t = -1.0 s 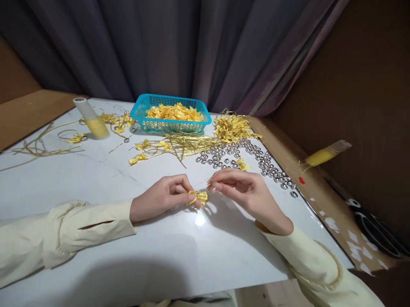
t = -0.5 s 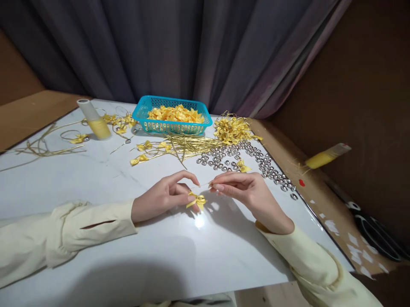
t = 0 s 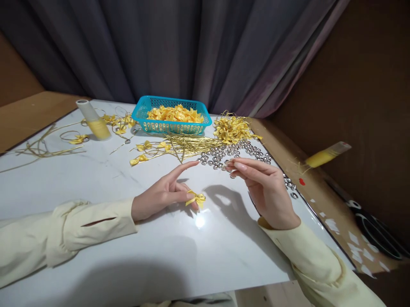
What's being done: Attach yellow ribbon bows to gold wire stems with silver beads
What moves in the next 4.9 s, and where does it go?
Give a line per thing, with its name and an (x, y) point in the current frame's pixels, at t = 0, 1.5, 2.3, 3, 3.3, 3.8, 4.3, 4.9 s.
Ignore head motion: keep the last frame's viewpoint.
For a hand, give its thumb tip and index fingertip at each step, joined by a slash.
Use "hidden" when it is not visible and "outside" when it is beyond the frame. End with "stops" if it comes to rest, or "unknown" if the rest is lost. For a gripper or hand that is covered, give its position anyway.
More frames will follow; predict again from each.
sewing needle with thread: (225, 165) hidden hidden (211, 200) (215, 199) (208, 194) hidden hidden
left hand: (197, 195)/(199, 163) (197, 199)/(196, 190) (200, 199)/(200, 217) (194, 197)/(190, 213) (192, 194)/(187, 209) (193, 197)/(193, 210) (195, 201)/(197, 214) (197, 203)/(199, 217)
right hand: (237, 166)/(234, 161) (200, 202)/(203, 203) (204, 201)/(202, 201) (222, 200)/(217, 212) (230, 200)/(224, 212) (212, 196)/(213, 200) (201, 207)/(206, 214) (203, 208)/(205, 216)

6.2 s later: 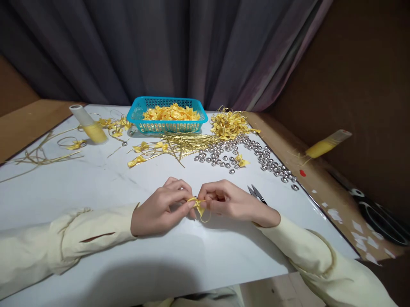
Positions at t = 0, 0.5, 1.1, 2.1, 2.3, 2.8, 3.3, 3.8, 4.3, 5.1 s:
sewing needle with thread: hidden hidden (216, 203) (207, 212) (197, 208) (198, 209) (221, 190) (210, 200) hidden hidden
left hand: (193, 202)/(195, 215) (193, 199)/(194, 214) (191, 194)/(191, 209) (195, 195)/(193, 210) (195, 198)/(192, 217) (196, 198)/(183, 220) (198, 197)/(194, 214) (201, 200)/(205, 214) (202, 204)/(202, 220) (208, 210)/(202, 225)
right hand: (203, 206)/(203, 211) (203, 215)/(210, 220) (212, 207)/(225, 215) (210, 216)/(209, 211) (200, 213)/(195, 213) (202, 213)/(193, 210) (223, 205)/(216, 196) (209, 207)/(207, 210) (207, 211)/(212, 223) (204, 211)/(208, 211)

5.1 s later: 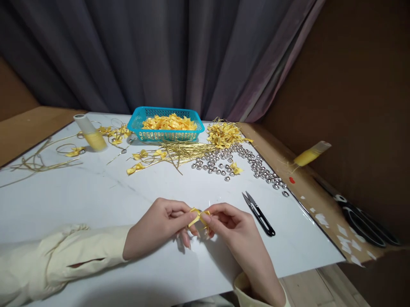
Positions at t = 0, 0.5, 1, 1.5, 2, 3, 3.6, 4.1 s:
yellow ribbon bow with gold loop and silver bead: (199, 216) (196, 221) (196, 221) (195, 223) (194, 225) (193, 239) (197, 226) (198, 224)
sewing needle with thread: hidden hidden (207, 208) (205, 211) hidden hidden (224, 207) (201, 232)
left hand: (204, 216)/(198, 231) (193, 223)/(198, 233) (198, 223)/(195, 235) (194, 220)/(197, 235) (191, 223)/(195, 235) (194, 243)/(191, 252) (195, 226)/(191, 238) (195, 225)/(192, 237)
right hand: (200, 216)/(204, 217) (199, 219)/(204, 221) (196, 225)/(201, 224) (196, 224)/(199, 224) (196, 229)/(201, 228) (192, 241)/(197, 241) (220, 217)/(216, 218) (208, 233)/(202, 235)

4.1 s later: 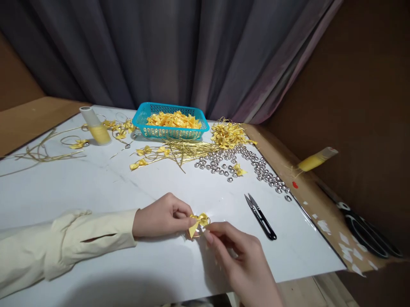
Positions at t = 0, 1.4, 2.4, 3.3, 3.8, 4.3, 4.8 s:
sewing needle with thread: (203, 230) (241, 218) (202, 222) stops
left hand: (197, 223)/(194, 235) (200, 219)/(194, 228) (202, 218)/(195, 229) (201, 214)/(197, 230) (204, 210)/(201, 227) (200, 214)/(199, 226) (202, 214)/(197, 227)
right hand: (210, 232)/(204, 234) (244, 224)/(242, 228) (208, 226)/(199, 232) (207, 225)/(197, 231) (210, 228)/(199, 231) stops

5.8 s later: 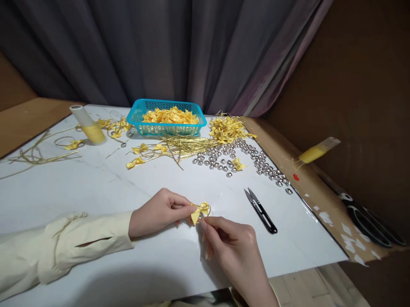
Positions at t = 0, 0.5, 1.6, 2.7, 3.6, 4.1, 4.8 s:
sewing needle with thread: (202, 217) (201, 213) (203, 213) hidden hidden hidden (226, 147)
left hand: (200, 208)/(196, 224) (196, 205)/(196, 217) (203, 201)/(191, 220) (197, 208)/(195, 221) (193, 211)/(188, 223) (193, 212)/(185, 222) (195, 214)/(188, 226)
right hand: (207, 221)/(195, 228) (207, 218)/(197, 223) (211, 223)/(200, 219) (209, 224)/(199, 217) (186, 220)/(209, 212) (185, 210)/(215, 207) (229, 146)/(249, 160)

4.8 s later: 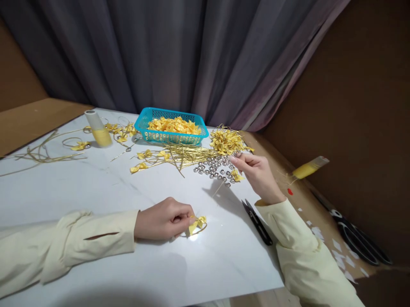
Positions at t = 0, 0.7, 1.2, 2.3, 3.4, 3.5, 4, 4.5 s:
sewing needle with thread: (227, 159) hidden hidden (223, 201) (239, 215) (259, 213) (202, 230) (196, 234)
left hand: (195, 221)/(187, 233) (196, 220)/(193, 231) (195, 219)/(193, 228) (196, 217)/(192, 226) (201, 214)/(197, 226) (201, 214)/(197, 226) (203, 221)/(201, 233) (202, 223)/(199, 241)
right hand: (229, 158)/(247, 172) (205, 228)/(198, 226) (204, 221)/(199, 224) (238, 210)/(225, 203) (240, 226)/(249, 221) (245, 225)/(254, 221) (211, 242)/(198, 238) (204, 243)/(193, 247)

